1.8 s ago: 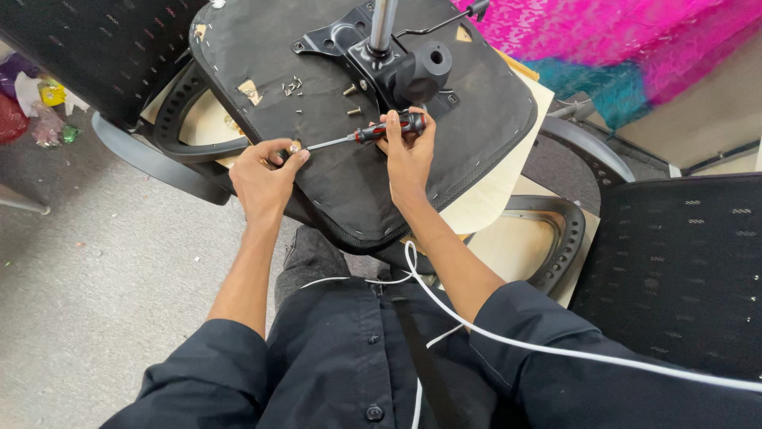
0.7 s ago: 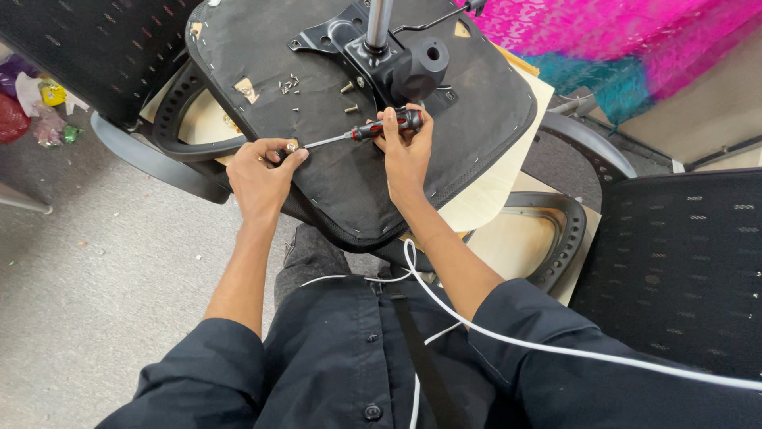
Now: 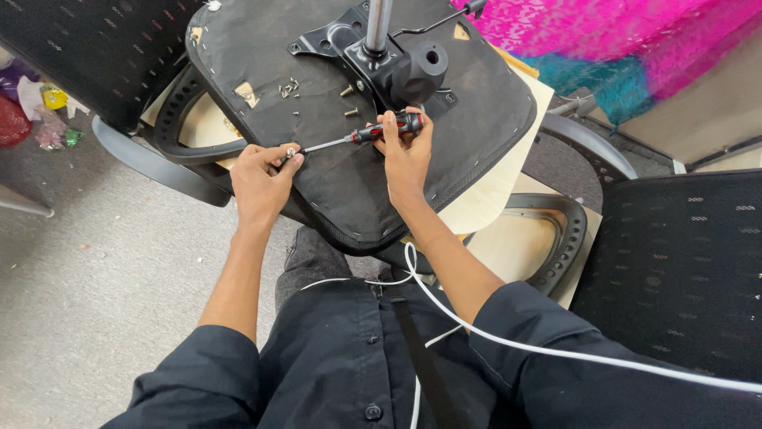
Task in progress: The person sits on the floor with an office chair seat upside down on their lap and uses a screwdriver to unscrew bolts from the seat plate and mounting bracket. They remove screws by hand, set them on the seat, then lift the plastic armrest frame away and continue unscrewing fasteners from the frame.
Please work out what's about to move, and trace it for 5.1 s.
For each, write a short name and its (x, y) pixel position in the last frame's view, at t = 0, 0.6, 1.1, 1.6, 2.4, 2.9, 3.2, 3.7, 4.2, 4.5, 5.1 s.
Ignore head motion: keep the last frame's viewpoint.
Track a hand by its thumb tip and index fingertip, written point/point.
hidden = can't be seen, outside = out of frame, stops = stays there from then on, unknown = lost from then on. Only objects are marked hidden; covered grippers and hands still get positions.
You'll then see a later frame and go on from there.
red and black screwdriver: (369, 133) (368, 135) (369, 133) (368, 134) (369, 135) (368, 134) (367, 134) (372, 134) (375, 133) (395, 137) (411, 152)
long silver bolt: (290, 153) (290, 151) (291, 151) (290, 152) (288, 151) (287, 151) (296, 124) (323, 138) (347, 150) (347, 150) (354, 128)
left hand: (302, 159)/(292, 142) (300, 158)/(291, 144) (302, 158)/(294, 142) (301, 159)/(292, 144) (302, 156)/(285, 156) (300, 153)/(291, 142) (307, 131)/(302, 120) (337, 123)/(325, 109) (288, 145)/(248, 137) (307, 139)/(305, 120) (357, 135)/(348, 125)
right hand: (390, 117)/(403, 111) (389, 117)/(402, 111) (390, 116)/(404, 109) (389, 118)/(403, 111) (390, 119)/(404, 112) (390, 118)/(402, 112) (390, 118)/(402, 112) (392, 116)/(405, 109) (400, 116)/(412, 109) (431, 116)/(437, 109) (446, 123)/(447, 111)

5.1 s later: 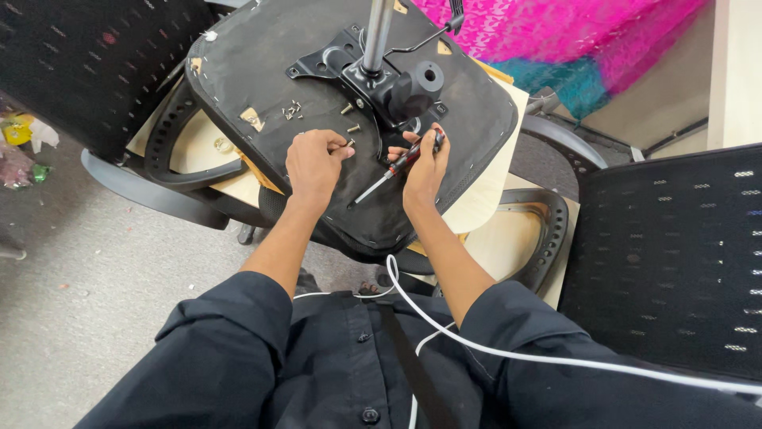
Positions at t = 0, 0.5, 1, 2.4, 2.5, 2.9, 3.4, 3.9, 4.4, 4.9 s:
red and black screwdriver: (402, 163) (411, 152) (332, 89) (290, 62) (288, 61) (288, 69) (277, 58) (297, 62) (277, 49) (278, 47)
long silver bolt: (255, 122) (255, 122) (255, 122) (255, 122) (252, 101) (255, 103) (246, 99) (258, 102) stops
black office chair seat with metal mechanism: (361, 120) (361, 120) (338, 97) (312, 81) stops
left hand: (352, 150)/(344, 141) (335, 142)/(331, 143) (261, 127)/(253, 104) (259, 115)/(284, 102) (260, 116)/(284, 102) (266, 113)/(285, 104) (266, 112)/(282, 105) (268, 112)/(282, 98) (258, 107)/(279, 95) (277, 120)/(278, 97)
right hand: (433, 133)/(433, 123) (455, 131)/(448, 130) (357, 65)/(375, 50) (295, 25)/(305, 13) (302, 17)/(300, 21) (314, 11)/(302, 37) (295, 2)/(287, 26) (327, 1)/(315, 23) (255, 20)/(297, 1) (276, 20)/outside

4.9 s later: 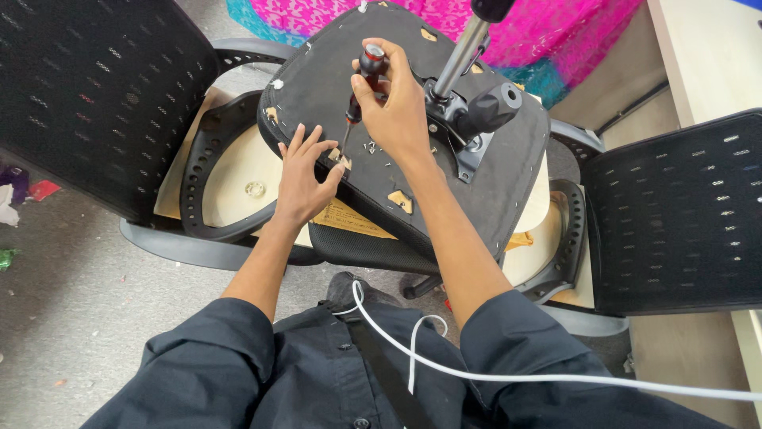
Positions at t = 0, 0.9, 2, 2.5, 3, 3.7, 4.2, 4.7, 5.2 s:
red and black screwdriver: (357, 104) (363, 108) (362, 107) (363, 103) (370, 109) stops
right hand: (357, 79)/(368, 44) (359, 93)/(374, 61) (353, 81)/(368, 68) (364, 90)/(378, 52) (368, 91)/(389, 65) (378, 74)/(389, 68) (377, 85)/(387, 64) (373, 81)/(381, 74) (383, 90)/(392, 60)

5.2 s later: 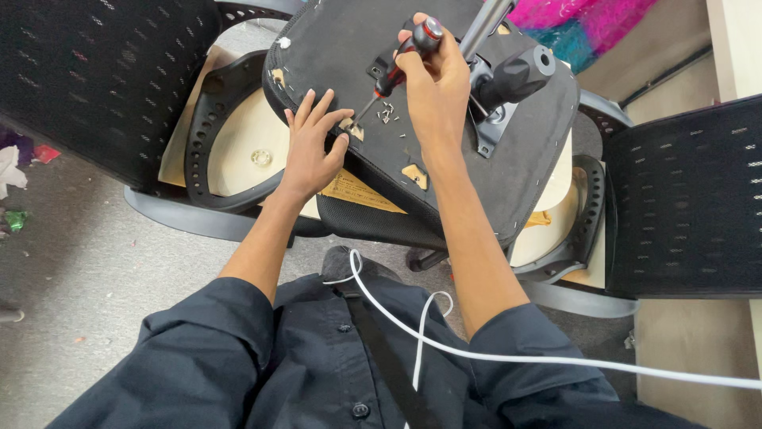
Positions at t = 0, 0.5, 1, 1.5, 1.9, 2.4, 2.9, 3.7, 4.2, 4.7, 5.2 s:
right hand: (406, 56)/(416, 20) (389, 56)/(414, 31) (391, 60)/(411, 42) (407, 70)/(418, 28) (393, 55)/(417, 33) (400, 62)/(409, 35) (385, 67)/(408, 28) (386, 68)/(411, 23) (379, 71)/(410, 30) (383, 67)/(402, 37) (388, 69)/(404, 21)

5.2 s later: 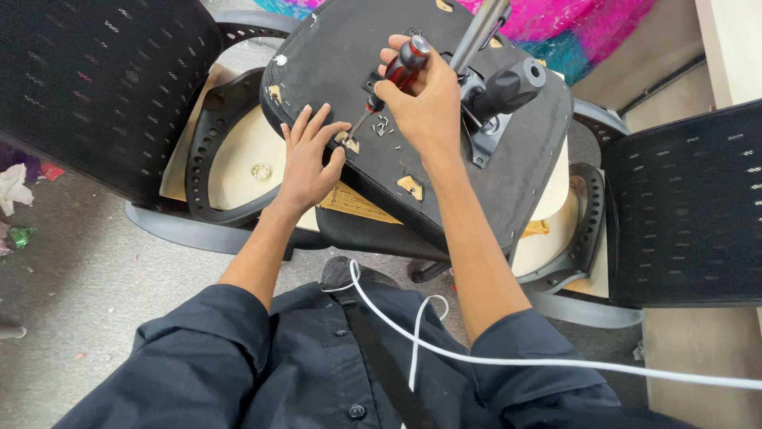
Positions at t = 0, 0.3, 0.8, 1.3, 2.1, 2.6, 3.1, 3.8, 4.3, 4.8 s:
red and black screwdriver: (381, 95) (384, 96) (389, 93) (426, 123) (425, 159) stops
left hand: (340, 152)/(347, 128) (342, 152)/(347, 128) (348, 152)/(347, 130) (347, 148)/(346, 142) (338, 155)/(344, 146) (344, 154)/(343, 147) (350, 151)/(343, 147) (345, 150)/(353, 142) stops
right hand: (379, 85)/(394, 39) (376, 73)/(399, 60) (389, 79)/(419, 35) (444, 104)/(462, 94) (440, 147)/(463, 147) stops

